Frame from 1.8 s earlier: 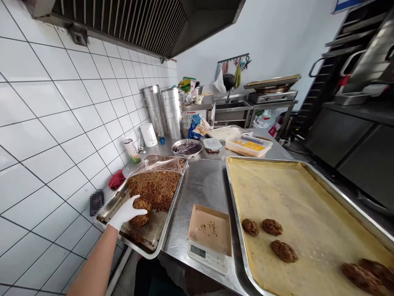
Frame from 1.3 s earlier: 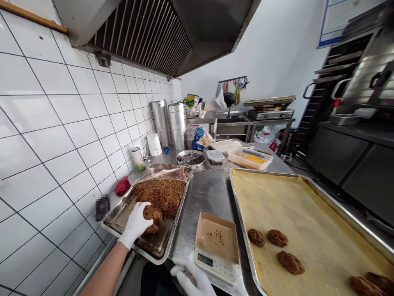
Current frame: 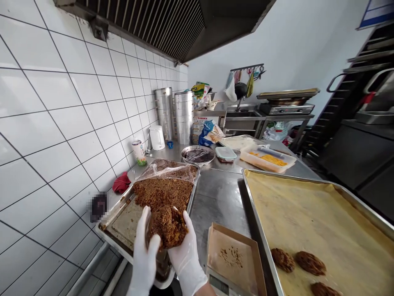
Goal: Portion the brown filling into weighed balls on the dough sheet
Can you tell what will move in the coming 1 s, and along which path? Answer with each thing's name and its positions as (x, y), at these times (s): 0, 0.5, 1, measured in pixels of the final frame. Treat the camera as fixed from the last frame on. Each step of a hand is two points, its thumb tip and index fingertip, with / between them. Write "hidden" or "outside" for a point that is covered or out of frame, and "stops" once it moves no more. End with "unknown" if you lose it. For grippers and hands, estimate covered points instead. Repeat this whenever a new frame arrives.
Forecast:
large lump of brown filling: (167, 227) (168, 219) (191, 238)
left hand: (155, 223)/(148, 204) (164, 211)/(158, 204) (180, 227)/(179, 205)
right hand: (183, 212)/(172, 205) (181, 211)/(180, 208) (217, 217)/(194, 212)

